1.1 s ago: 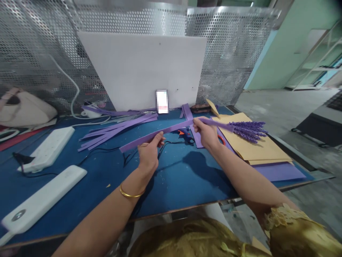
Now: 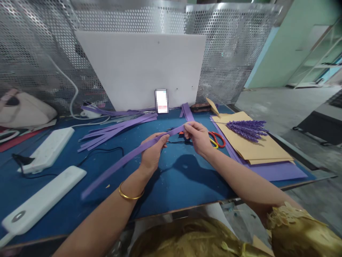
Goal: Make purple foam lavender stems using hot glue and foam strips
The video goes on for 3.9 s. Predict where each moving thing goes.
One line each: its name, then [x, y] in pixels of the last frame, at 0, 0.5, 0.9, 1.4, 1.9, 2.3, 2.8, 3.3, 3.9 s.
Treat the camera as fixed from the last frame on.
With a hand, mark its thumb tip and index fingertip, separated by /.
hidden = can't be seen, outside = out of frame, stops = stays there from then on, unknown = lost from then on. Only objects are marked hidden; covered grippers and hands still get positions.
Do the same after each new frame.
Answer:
narrow folded purple foam strip: [140, 150] [134, 166] [139, 149] [135, 148] [133, 152] [137, 163] [176, 138] [184, 137] [193, 129]
left hand: [168, 134]/[167, 135] [173, 139]/[175, 145] [165, 134]/[166, 138] [161, 131]/[161, 135] [174, 140]/[175, 138] [172, 141]/[173, 148] [171, 142]/[172, 149] [174, 143]/[174, 150] [175, 136]/[171, 122]
right hand: [185, 125]/[185, 128] [173, 141]/[175, 145] [175, 138]/[179, 144] [178, 134]/[181, 139] [178, 136]/[176, 138] [180, 133]/[182, 139] [202, 114]/[201, 119] [182, 129]/[192, 132] [187, 125]/[196, 130]

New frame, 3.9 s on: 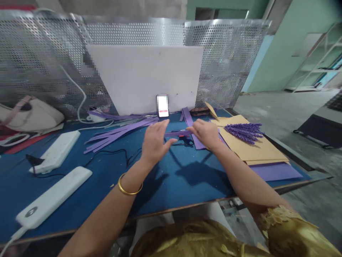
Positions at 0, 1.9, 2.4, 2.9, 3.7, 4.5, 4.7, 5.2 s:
narrow folded purple foam strip: [192, 131] hidden hidden [230, 114] [179, 143] [174, 160] stops

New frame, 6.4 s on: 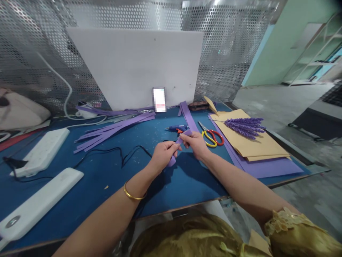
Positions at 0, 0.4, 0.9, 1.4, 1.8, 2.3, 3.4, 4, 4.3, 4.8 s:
narrow folded purple foam strip: [172, 160] [171, 161] [177, 142] [184, 135] [188, 132] [189, 134] [207, 125] [187, 132] [191, 123] [161, 142]
left hand: [180, 144]/[181, 152] [179, 144]/[178, 154] [178, 144]/[180, 152] [179, 145]/[180, 152] [180, 144]/[181, 152] [179, 144]/[180, 152] [169, 135]/[171, 140] [176, 142]/[175, 149] [165, 133]/[165, 139] [178, 139]/[176, 143]
right hand: [179, 134]/[183, 141] [176, 137]/[182, 144] [189, 124]/[191, 132] [191, 121]/[193, 128] [182, 131]/[186, 137] [179, 133]/[183, 140] [189, 121]/[193, 132] [193, 121]/[197, 130] [209, 111]/[214, 121] [179, 135]/[180, 139]

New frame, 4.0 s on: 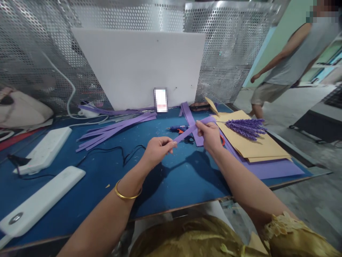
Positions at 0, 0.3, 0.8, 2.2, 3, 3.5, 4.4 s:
narrow folded purple foam strip: [188, 132] [193, 124] [163, 142] [151, 142] [148, 141] [150, 136] [135, 109]
left hand: [177, 142]/[176, 149] [167, 133]/[167, 139] [179, 139]/[178, 143] [178, 143]/[179, 144] [179, 145]/[180, 147] [175, 141]/[176, 148] [134, 109]/[136, 113]
right hand: [194, 121]/[199, 130] [210, 111]/[216, 121] [180, 135]/[182, 139] [178, 138]/[177, 140] [179, 139]/[183, 143] [174, 142]/[180, 152] [187, 124]/[191, 136]

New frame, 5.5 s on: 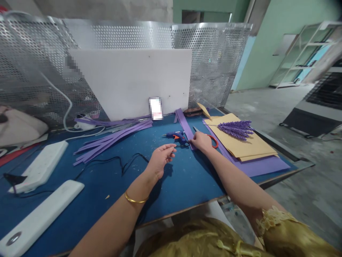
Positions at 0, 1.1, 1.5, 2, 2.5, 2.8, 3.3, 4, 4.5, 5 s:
wide purple foam strip: [186, 128] [187, 129] [161, 156] [164, 179] [158, 191] [157, 186] [155, 175] [162, 182] stops
blue hot glue gun: [178, 136] [178, 136] [178, 136] [178, 136] [178, 136] [178, 136] [178, 137] [182, 127] [189, 127] [185, 134]
left hand: [175, 149]/[176, 147] [173, 141]/[177, 144] [148, 133]/[151, 131] [175, 143]/[177, 146] [176, 146]/[176, 149] [164, 140]/[163, 142] [154, 136]/[153, 135] [161, 139]/[158, 141] [163, 139]/[161, 141] [166, 141]/[166, 142]
right hand: [190, 140]/[194, 140] [192, 125]/[193, 125] [172, 177]/[176, 174] [176, 140]/[175, 146] [174, 143]/[177, 143] [163, 177]/[163, 173] [182, 136]/[187, 137] [187, 131]/[189, 132] [183, 135]/[183, 134] [180, 139]/[181, 141]

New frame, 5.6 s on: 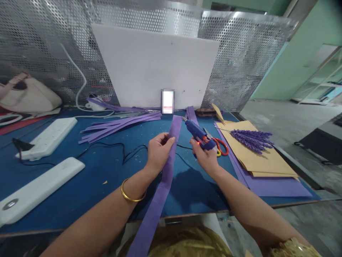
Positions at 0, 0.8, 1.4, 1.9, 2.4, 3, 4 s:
blue hot glue gun: [199, 134] [199, 134] [198, 134] [198, 133] [197, 134] [195, 136] [192, 137]
right hand: [190, 139]/[192, 144] [190, 140]/[194, 146] [190, 140]/[195, 147] [190, 140]/[195, 147] [189, 141]/[195, 147] [188, 142]/[195, 148] [185, 144]/[192, 148]

